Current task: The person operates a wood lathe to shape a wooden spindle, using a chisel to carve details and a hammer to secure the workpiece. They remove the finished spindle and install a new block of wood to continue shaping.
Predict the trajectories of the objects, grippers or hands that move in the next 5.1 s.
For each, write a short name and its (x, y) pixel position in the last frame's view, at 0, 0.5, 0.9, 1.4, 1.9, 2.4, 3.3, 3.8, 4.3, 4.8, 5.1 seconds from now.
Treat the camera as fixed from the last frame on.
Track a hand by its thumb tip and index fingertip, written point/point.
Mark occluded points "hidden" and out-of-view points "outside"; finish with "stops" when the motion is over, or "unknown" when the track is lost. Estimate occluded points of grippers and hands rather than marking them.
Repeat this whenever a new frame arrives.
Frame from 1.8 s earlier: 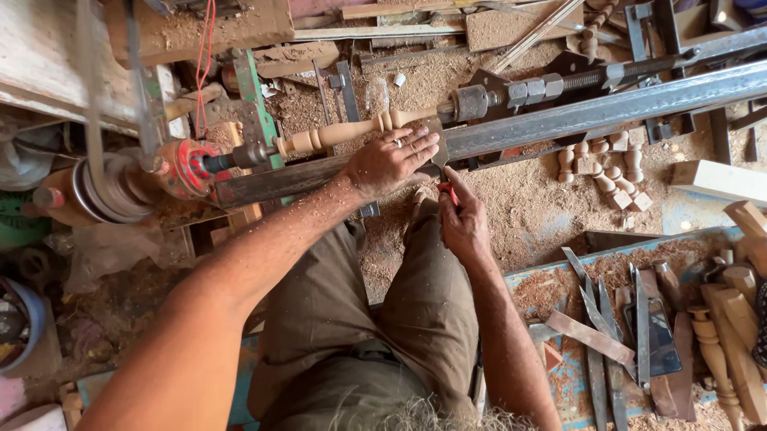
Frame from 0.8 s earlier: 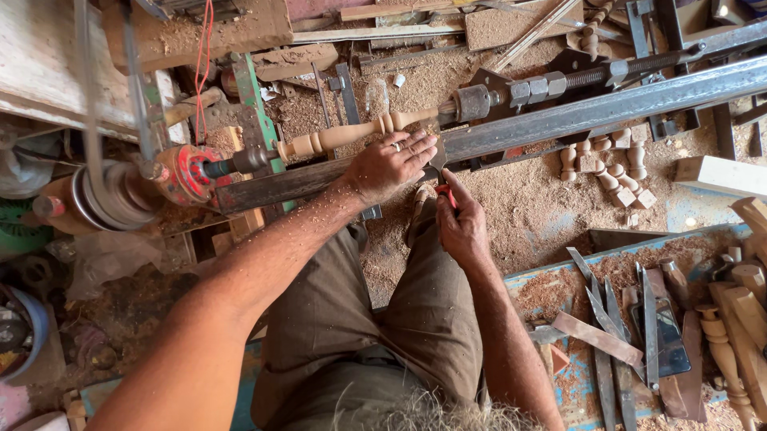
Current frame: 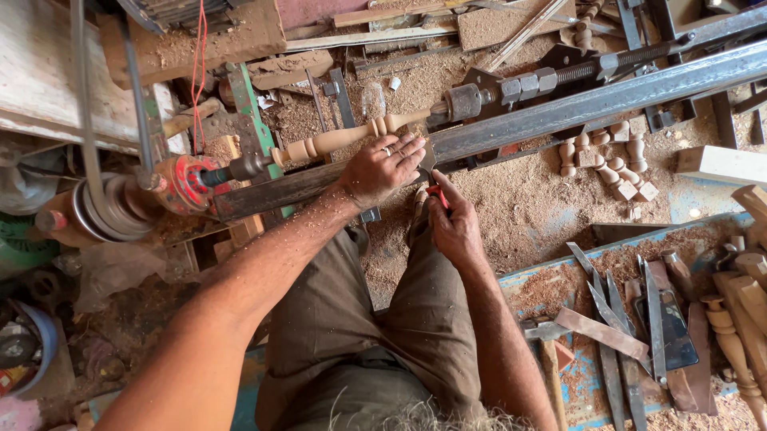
red-handled chisel: (435, 192) (446, 198) (434, 209) (427, 222) (436, 220) (462, 212) (459, 212) (561, 372) outside stops
sandpaper strip: (602, 334) (602, 334) (602, 334) (602, 334) (602, 334) (602, 334) (602, 334) (602, 334) (602, 334) (635, 313) (471, 146)
left hand: (418, 173)/(421, 150) (420, 175)/(431, 154) (408, 176)/(425, 162) (410, 198)/(417, 177) (418, 193)/(420, 176) (428, 181)/(443, 167) (437, 185)/(435, 167) (436, 134)/(430, 144) (408, 155)/(414, 157) (506, 322)/(513, 310) (475, 122)/(465, 120)
right hand: (434, 199)/(436, 171) (439, 204)/(440, 181) (431, 211)/(436, 187) (426, 223)/(429, 199) (434, 224)/(436, 198) (453, 213)/(454, 190) (451, 213)/(454, 185) (539, 365)/(552, 344) outside (639, 320)/(654, 309) (488, 154)/(489, 130)

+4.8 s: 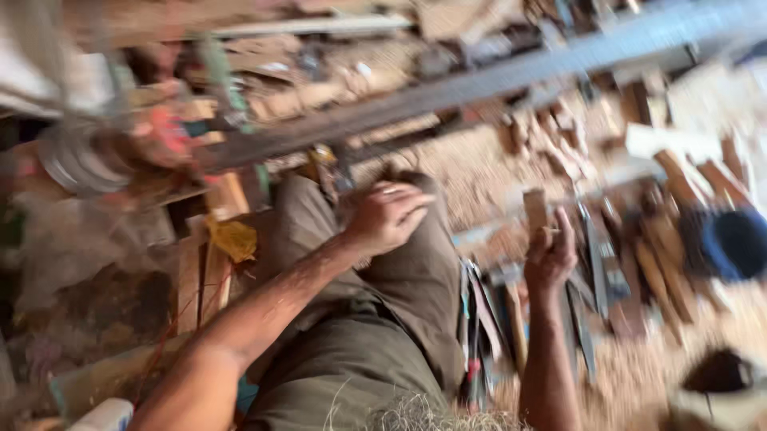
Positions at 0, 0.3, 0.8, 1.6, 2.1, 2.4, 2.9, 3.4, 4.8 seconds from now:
turned wooden spindle: (330, 91) (330, 91) (330, 91) (330, 91) (330, 91) (330, 91) hidden hidden (353, 57)
sandpaper strip: (536, 215) (399, 74) (408, 63) (413, 70) (421, 72) (438, 60) hidden hidden (553, 271)
left hand: (424, 211)/(429, 200) (394, 47)/(387, 47) (396, 43)/(387, 39) (399, 59)/(389, 62) (403, 59)/(392, 66) (427, 32)/(417, 41) (440, 70)/(445, 60) (301, 413)/(291, 405) (315, 58)/(314, 65)
right hand: (538, 220)/(550, 210) (405, 72)/(404, 49) (392, 46)/(395, 49) (398, 58)/(394, 54) (409, 65)/(401, 59) (451, 69)/(456, 70) (548, 247)/(563, 238) (415, 218)/(411, 206) (489, 253)/(492, 243)

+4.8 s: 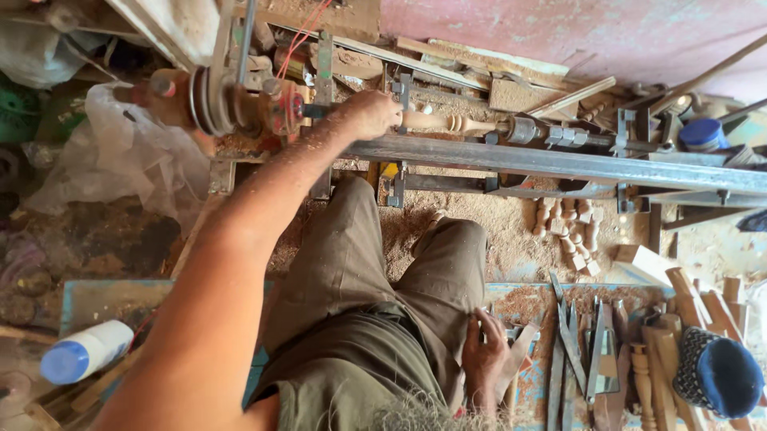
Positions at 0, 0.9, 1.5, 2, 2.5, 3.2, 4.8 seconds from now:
turned wooden spindle: (416, 122) (415, 131) (400, 132) (397, 128) (391, 138) (391, 138) (423, 146)
sandpaper strip: (518, 354) (536, 329) stops
left hand: (391, 116)/(388, 120) (510, 125)/(498, 112) (511, 116)/(500, 111) (514, 131)/(511, 103) (624, 196)/(678, 138) (639, 172)/(693, 130) (494, 131)/(480, 127)
right hand: (474, 319)/(479, 311) (613, 110)/(627, 111) (681, 114)/(677, 136) (747, 117)/(748, 122) (681, 180)/(681, 189) (712, 121)/(723, 129) (700, 141)/(704, 151)

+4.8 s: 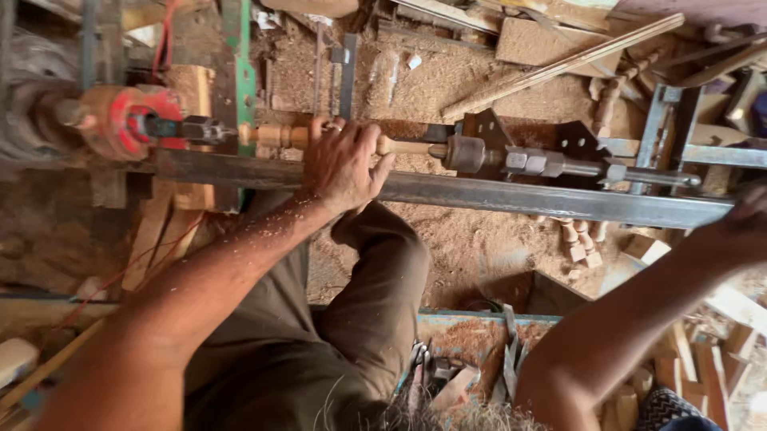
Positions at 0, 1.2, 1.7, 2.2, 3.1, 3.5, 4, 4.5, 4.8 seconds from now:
turned wooden spindle: (336, 140) (348, 141) (353, 134) (350, 135) (350, 120) (339, 305) (475, 413) (542, 412) (542, 412)
blue patterned cap: (671, 414) (671, 414) (671, 414) (671, 414) (671, 414) (671, 414) (671, 414) (615, 423) outside
left hand: (391, 153)/(373, 143) (398, 154)/(381, 144) (404, 154)/(386, 137) (397, 152)/(379, 139) (340, 130)/(358, 116) (316, 327)/(334, 317) (300, 325)/(310, 312) (242, 214)/(248, 204) (247, 225)/(253, 216)

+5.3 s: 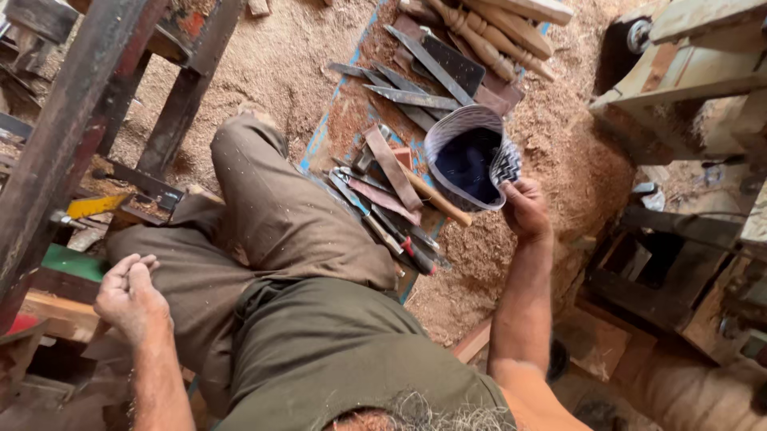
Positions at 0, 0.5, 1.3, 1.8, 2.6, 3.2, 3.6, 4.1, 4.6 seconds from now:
blue patterned cap: (471, 158) (452, 159) stops
wooden block blank: (527, 7) (527, 7) (408, 46) (163, 284) outside outside outside outside outside
left hand: (138, 265)/(138, 254) (134, 275)/(136, 266) (134, 262)/(135, 257) (162, 307)/(149, 276) (63, 347)/(8, 329) outside outside outside outside
right hand: (503, 177)/(499, 183) (499, 110)/(497, 106) (414, 58)/(422, 32) (252, 223)/(227, 201) (119, 295)/(60, 266) outside outside outside outside

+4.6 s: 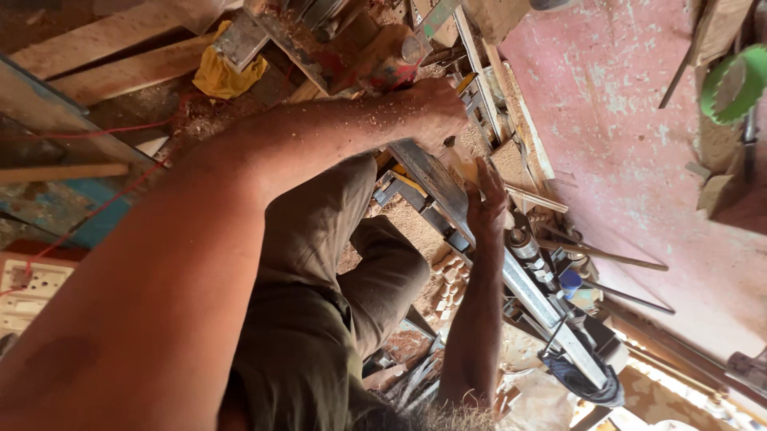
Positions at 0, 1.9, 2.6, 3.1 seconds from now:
wooden block blank: (460, 164) (484, 215) (473, 213) (476, 216)
wooden-handled hammer: hidden outside (372, 402) (399, 386)
left hand: (436, 163)/(427, 130) (480, 230)/(497, 213) (478, 232)/(483, 207) (477, 233)/(487, 211)
right hand: (469, 180)/(479, 158) (344, 403)/(356, 409) (367, 381)/(372, 390) (390, 374)/(384, 373)

